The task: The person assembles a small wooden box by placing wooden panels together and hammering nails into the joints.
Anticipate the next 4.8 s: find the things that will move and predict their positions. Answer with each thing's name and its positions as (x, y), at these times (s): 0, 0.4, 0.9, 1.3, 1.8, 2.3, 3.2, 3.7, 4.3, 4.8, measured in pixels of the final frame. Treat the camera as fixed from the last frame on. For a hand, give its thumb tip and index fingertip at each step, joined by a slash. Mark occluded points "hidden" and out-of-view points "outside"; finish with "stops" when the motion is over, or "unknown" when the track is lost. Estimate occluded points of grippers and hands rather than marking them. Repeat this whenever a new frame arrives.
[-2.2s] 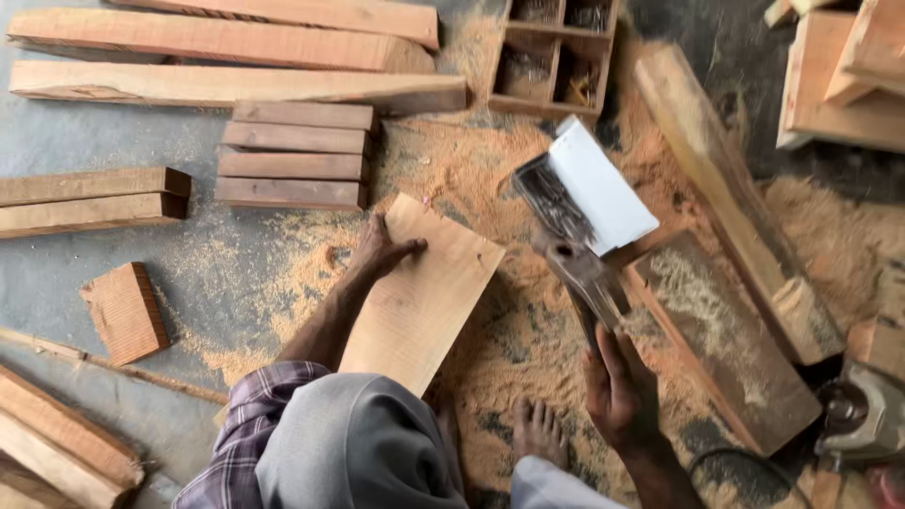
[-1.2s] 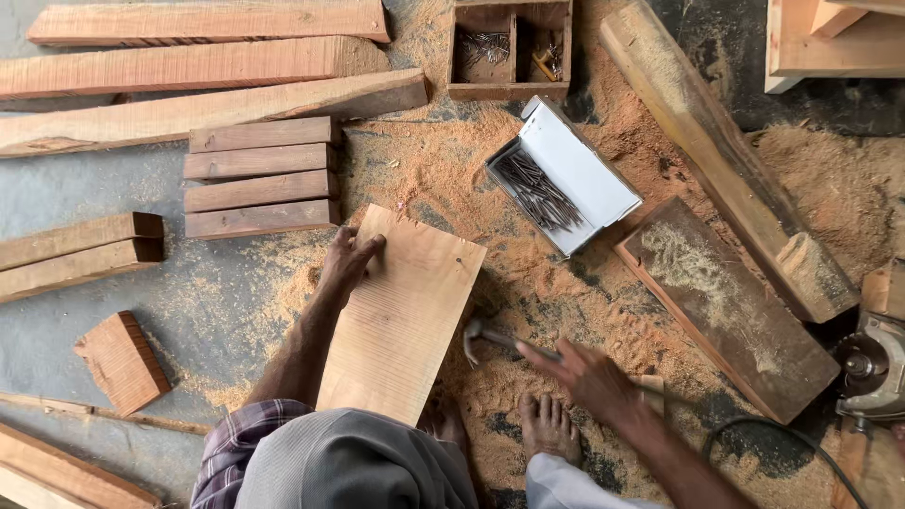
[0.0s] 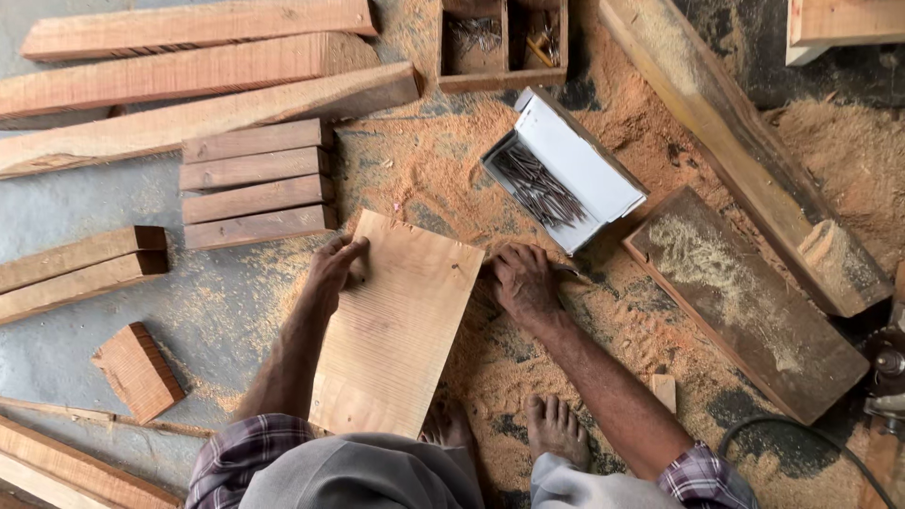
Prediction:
claw hammer: (566, 273) (566, 273) (566, 273) (566, 273) (566, 273) (570, 329) (602, 213) (622, 305) (481, 309) (502, 239)
left hand: (364, 243)/(359, 243) (365, 245)/(350, 241) (363, 246)/(349, 239) (364, 244)/(349, 239) (367, 242)/(353, 237) (413, 267)/(344, 228) (456, 316)/(394, 255) stops
right hand: (500, 285)/(495, 263) (501, 279)/(495, 261) (498, 277)/(493, 260) (499, 275)/(495, 258) (502, 278)/(497, 256) (566, 352)/(571, 325) (568, 325)/(564, 278) (557, 342)/(539, 303) (519, 340)/(503, 303) (533, 325)/(518, 280)

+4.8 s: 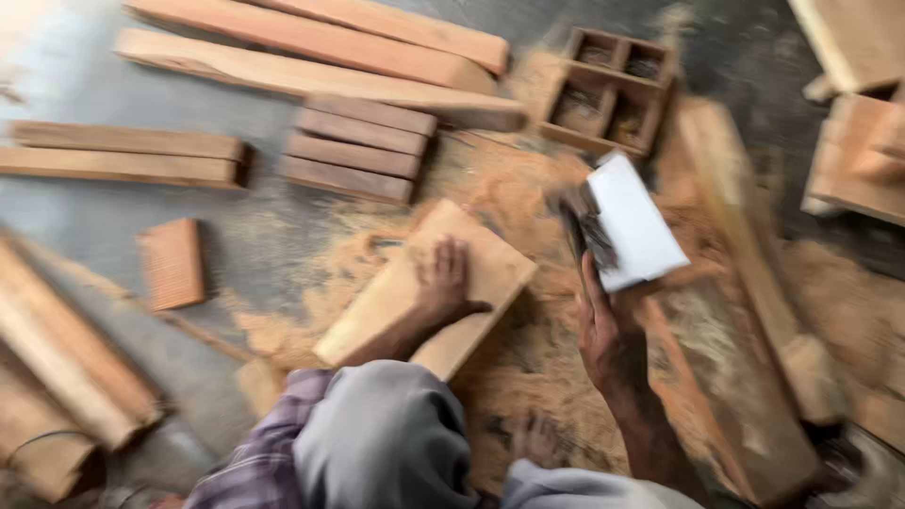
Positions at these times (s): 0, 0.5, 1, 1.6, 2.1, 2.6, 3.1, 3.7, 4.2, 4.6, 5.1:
claw hammer: (580, 243) (613, 225) (680, 250) (540, 286) (553, 312) (580, 242) (597, 224) (578, 291) (542, 284) (543, 292) (526, 283)
right hand: (586, 319)/(588, 276) (596, 312)/(605, 270) (609, 329)/(618, 291) (552, 340)/(546, 297) (568, 311)/(571, 268) (590, 319)/(596, 276) (605, 315)/(619, 272) (577, 320)/(588, 280) (567, 332)/(573, 291) (569, 333)/(569, 292) (561, 330)/(559, 292)

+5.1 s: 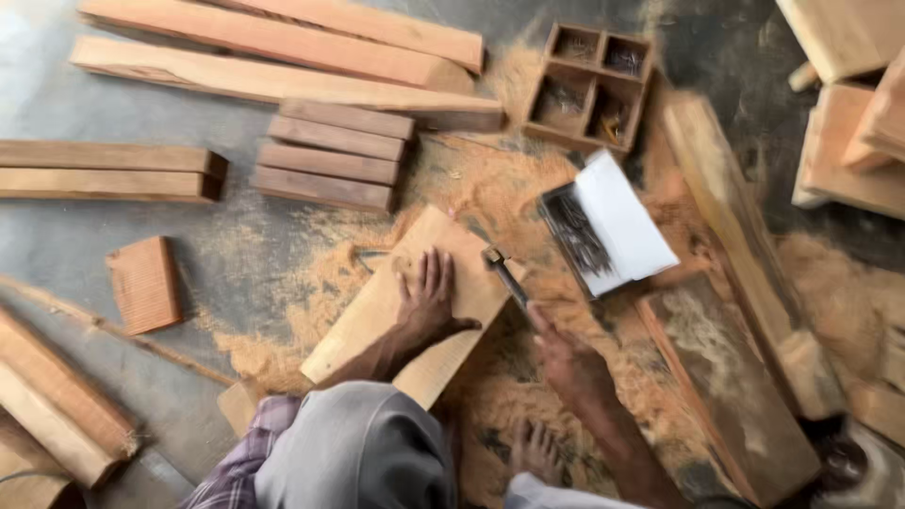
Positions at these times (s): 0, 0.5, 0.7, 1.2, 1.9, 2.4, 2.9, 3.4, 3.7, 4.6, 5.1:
claw hammer: (512, 286) (560, 250) (597, 274) (529, 297) (586, 232) (608, 277) (548, 288) (557, 283) (580, 289) (535, 283) (537, 278)
right hand: (549, 333)/(546, 294) (580, 330)/(581, 293) (570, 338)/(568, 297) (565, 345)/(562, 307) (591, 329)/(597, 290) (580, 330)/(592, 295) (585, 339)/(593, 300) (562, 330)/(569, 290) (572, 341)/(582, 303) (561, 336)/(558, 298) (562, 332)/(560, 296)

